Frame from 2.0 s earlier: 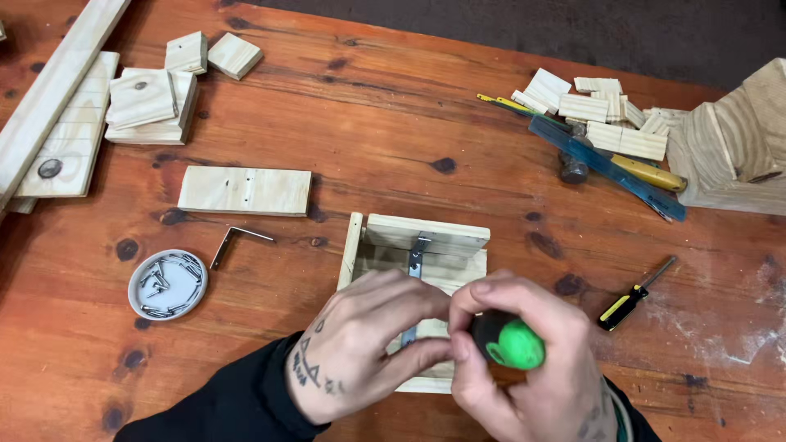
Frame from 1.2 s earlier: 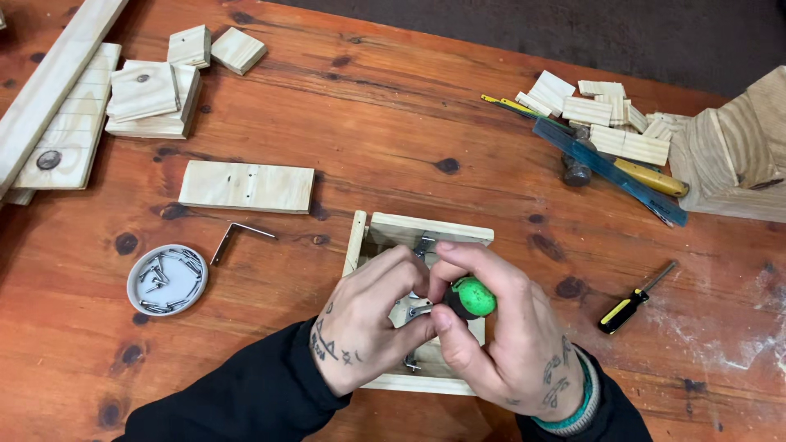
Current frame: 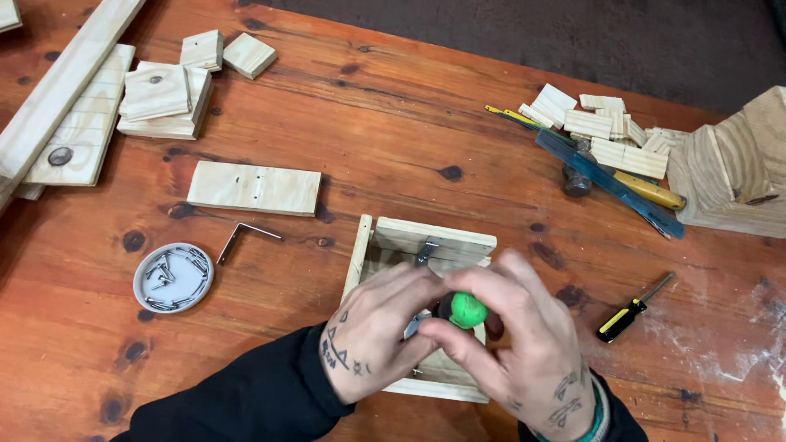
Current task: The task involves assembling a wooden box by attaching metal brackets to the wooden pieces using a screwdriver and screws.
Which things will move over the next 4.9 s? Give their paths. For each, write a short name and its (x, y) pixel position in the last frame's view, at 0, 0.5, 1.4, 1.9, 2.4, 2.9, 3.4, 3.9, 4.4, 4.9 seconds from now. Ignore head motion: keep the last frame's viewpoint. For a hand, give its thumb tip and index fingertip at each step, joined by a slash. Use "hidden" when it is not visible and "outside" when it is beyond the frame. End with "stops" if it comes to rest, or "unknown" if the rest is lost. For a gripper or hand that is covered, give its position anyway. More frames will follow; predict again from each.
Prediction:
green and black screwdriver: (462, 308) (465, 294) (464, 304) (489, 316) (489, 306) (482, 307) (490, 292) (455, 307) (470, 307) (471, 309)
partly assembled wooden box: (420, 306) (419, 307) (417, 310) (413, 312) (417, 312) (416, 314) (416, 313) (412, 320) stops
left hand: (452, 323)/(450, 293) (455, 318)/(457, 291) (457, 331)/(462, 293) (472, 336)/(465, 293) (462, 318)/(467, 290) (463, 322)/(468, 291) (472, 309)/(474, 277) (475, 325)/(466, 275) (447, 324)/(448, 321) (462, 308)/(458, 284)
right hand: (430, 331)/(459, 276) (452, 321)/(459, 259) (444, 324)/(453, 270) (455, 294)/(478, 281) (444, 309)/(480, 286) (443, 319)/(478, 274) (470, 308)/(482, 272) (478, 314)/(454, 272) (444, 311)/(470, 278) (449, 327)/(448, 290)

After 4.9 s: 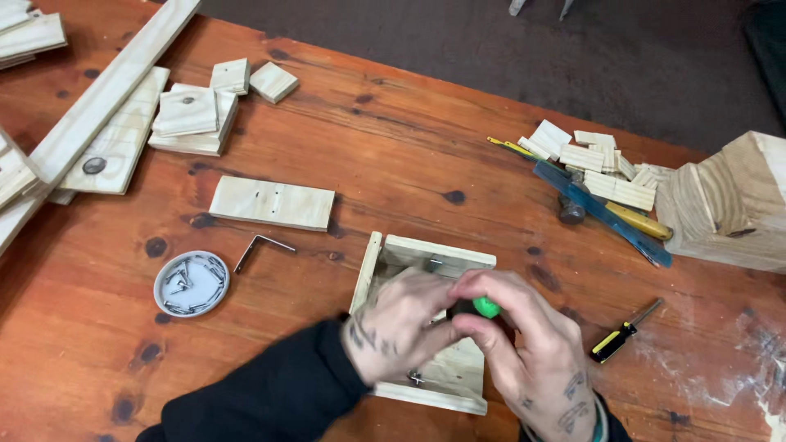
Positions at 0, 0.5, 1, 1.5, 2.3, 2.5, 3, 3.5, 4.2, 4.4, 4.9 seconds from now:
green and black screwdriver: (479, 307) (563, 298) (508, 266) (513, 363) (494, 371) (496, 371) (530, 333) (528, 302) (534, 356) stops
partly assembled wooden box: (421, 319) (422, 319) (419, 306) (404, 323) stops
metal L-bracket: (258, 241) (258, 241) (258, 241) (258, 241) (258, 241) (258, 241) (258, 241) (269, 231) (278, 254) (329, 326) (493, 347)
left hand: (469, 309)/(465, 288) (463, 363)/(466, 295) (344, 387)/(326, 341) (323, 299)/(323, 295) (330, 301)/(334, 273) (322, 299)/(332, 277) (311, 297)/(327, 282) (259, 236)/(247, 225) (260, 246)/(270, 235) (305, 314)/(308, 294) (299, 246)/(280, 180)
right hand: (459, 322)/(459, 289) (508, 317)/(512, 275) (494, 274)/(489, 246) (492, 377)/(490, 373) (483, 383)/(465, 337) (475, 381)/(465, 336) (512, 338)/(509, 306) (530, 320)/(525, 281) (555, 311)/(557, 292) (457, 400)/(467, 371) (498, 362)/(502, 351)

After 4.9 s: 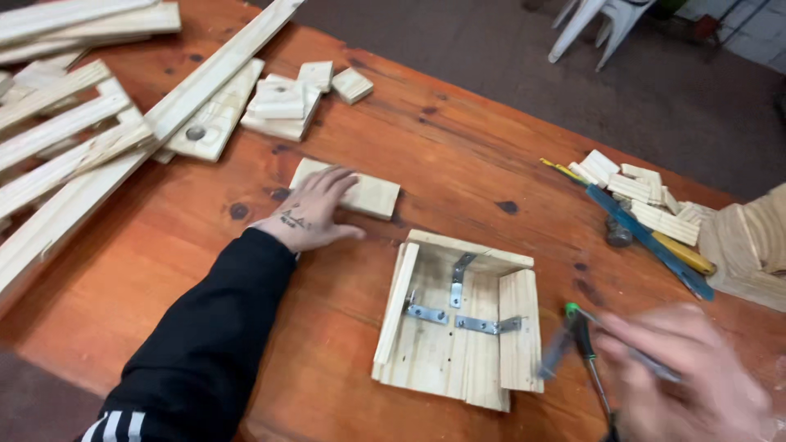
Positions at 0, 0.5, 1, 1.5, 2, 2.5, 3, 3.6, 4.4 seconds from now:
rectangular wooden board with drilled holes: (349, 189) (354, 184) (407, 417) outside outside outside outside stops
metal L-bracket: (577, 324) (598, 321) (675, 359) outside outside outside stops
left hand: (369, 236)/(362, 175) (365, 210)/(346, 176) outside/(363, 378) outside outside/(411, 437) outside/(411, 437) outside/(410, 437) (249, 264)/(255, 255) (254, 245)/(258, 233)
right hand: (585, 334)/(593, 322) (615, 326)/(631, 316) (726, 385)/(733, 372) outside outside/(454, 431) (444, 437)/(452, 434) (440, 438)/(447, 426) outside/(489, 431) outside/(477, 436)

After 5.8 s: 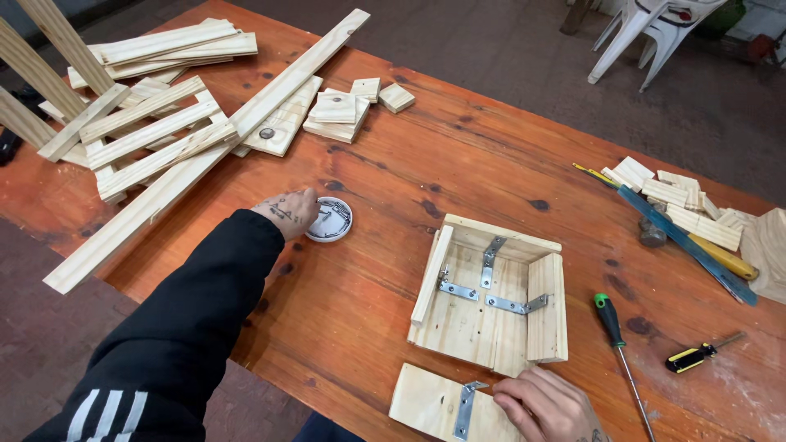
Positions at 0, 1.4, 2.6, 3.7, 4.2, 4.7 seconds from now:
left hand: (315, 206)/(304, 211) (429, 441)/(429, 434) outside stops
right hand: (493, 395)/(496, 391) (491, 415)/(495, 406) (469, 410)/(470, 402) (463, 410)/(472, 400) (460, 410)/(479, 419) (461, 409)/(483, 425)

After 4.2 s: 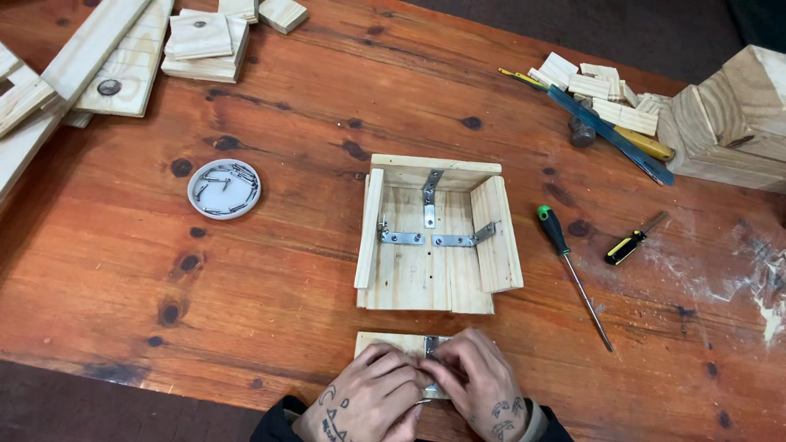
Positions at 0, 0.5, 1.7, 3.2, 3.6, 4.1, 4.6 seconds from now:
small metal screw: (424, 401) (423, 400) (424, 400) (434, 382) hidden hidden hidden
left hand: (418, 396)/(415, 397) (420, 399)/(415, 396) (420, 397)/(418, 396) (426, 393)/(424, 390) (417, 380)/(427, 377) (415, 379)/(429, 374) (409, 378)/(428, 373)
right hand: (424, 360)/(444, 363) (425, 358)/(450, 367) (431, 353)/(428, 344) (440, 373)/(440, 361) (433, 382)/(432, 372) (430, 384)/(432, 376) (414, 397)/(432, 366)

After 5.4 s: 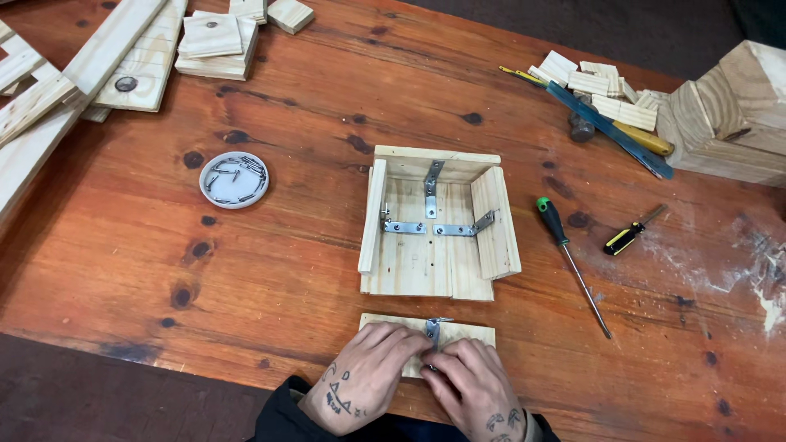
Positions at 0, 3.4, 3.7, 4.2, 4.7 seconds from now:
green and black screwdriver: (565, 247) (565, 247) (565, 247) (565, 247) (693, 299)
small yellow and black screwdriver: (631, 233) (631, 233) (649, 231) (673, 227) (656, 211)
left hand: (407, 366)/(430, 346) (433, 371)/(428, 358) stops
right hand: (421, 372)/(427, 359) (741, 301)/(735, 284) (604, 225)/(607, 216) (578, 237)/(585, 224) (640, 294)/(676, 255)

